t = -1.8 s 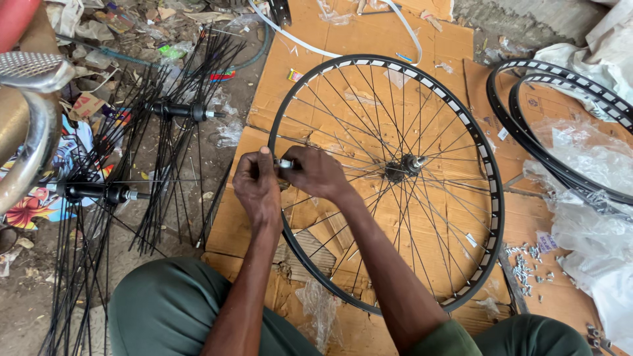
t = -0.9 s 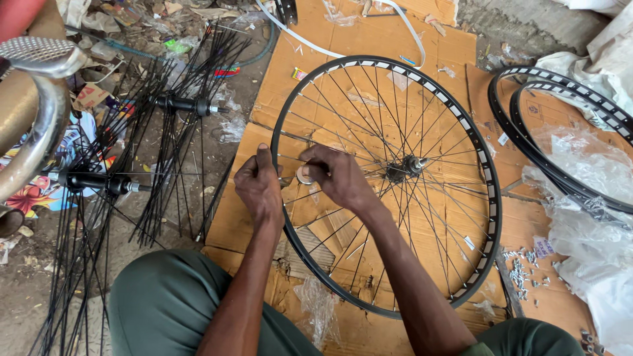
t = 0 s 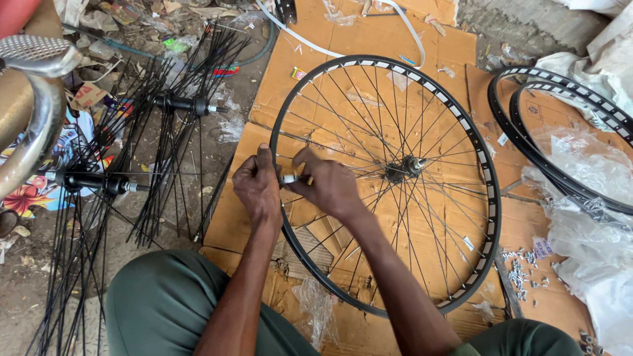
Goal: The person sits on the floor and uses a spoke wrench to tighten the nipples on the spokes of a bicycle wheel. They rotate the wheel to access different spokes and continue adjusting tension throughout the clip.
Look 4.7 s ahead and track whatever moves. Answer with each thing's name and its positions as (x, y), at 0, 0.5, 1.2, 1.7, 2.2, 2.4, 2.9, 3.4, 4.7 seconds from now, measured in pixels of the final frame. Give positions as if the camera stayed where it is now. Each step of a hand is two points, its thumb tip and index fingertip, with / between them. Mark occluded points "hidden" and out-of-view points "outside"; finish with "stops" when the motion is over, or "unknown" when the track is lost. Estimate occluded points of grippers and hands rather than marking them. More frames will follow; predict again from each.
round silver spoke wrench: (289, 179) (287, 180) (288, 178) (287, 181) (286, 180) (285, 175) (288, 178) (287, 180) (286, 146)
left hand: (260, 145)/(273, 177) (260, 145)/(268, 179) (260, 146)/(269, 179) (260, 144)/(269, 178) (260, 145)/(268, 179) (261, 144)/(265, 181) (261, 144)/(268, 181) (261, 143)/(273, 176) (263, 143)/(274, 151)
right hand: (290, 189)/(299, 173) (289, 192)/(294, 172) (287, 187)/(297, 169) (288, 193)/(294, 174) (288, 191)/(290, 174) (285, 194)/(292, 182) (289, 173)/(297, 174) (290, 187)/(293, 173) (282, 160)/(290, 147)

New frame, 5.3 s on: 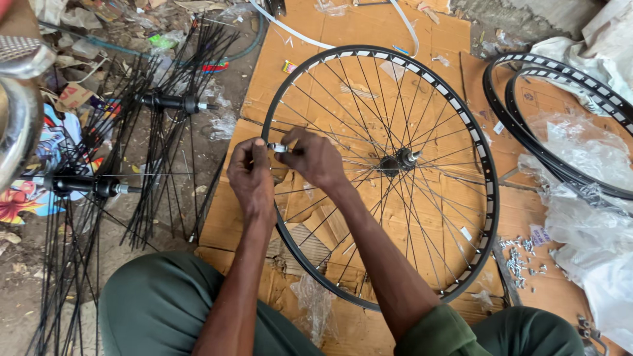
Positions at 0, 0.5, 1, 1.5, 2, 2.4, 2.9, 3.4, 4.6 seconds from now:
round silver spoke wrench: (279, 147) (278, 149) (278, 145) (279, 146) (280, 146) (293, 170) (280, 168) stops
left hand: (258, 142)/(266, 147) (257, 143)/(265, 148) (258, 142)/(266, 150) (258, 142)/(263, 160) (254, 141)/(260, 171) stops
right hand: (283, 158)/(289, 143) (279, 160)/(288, 144) (276, 157)/(283, 138) (277, 156)/(284, 142) (279, 160)/(288, 147) (287, 177)/(286, 156) (277, 178)/(287, 161) (279, 176)/(292, 161) (278, 179)/(286, 167)

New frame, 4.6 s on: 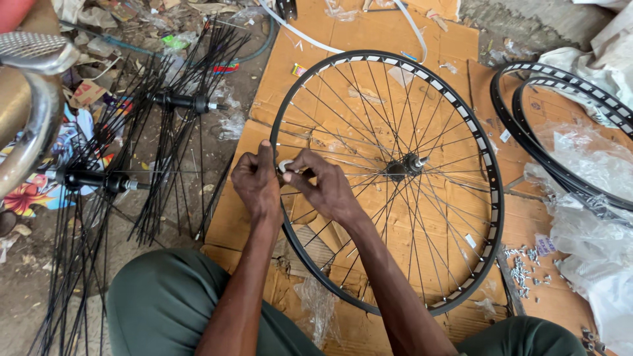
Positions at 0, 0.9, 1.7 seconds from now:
round silver spoke wrench: (287, 167) (303, 172) (285, 152)
left hand: (262, 143)/(264, 174) (263, 141)/(264, 173) (265, 141)/(274, 153)
right hand: (284, 181)/(292, 169) (298, 188)/(300, 169) (285, 165)/(290, 156)

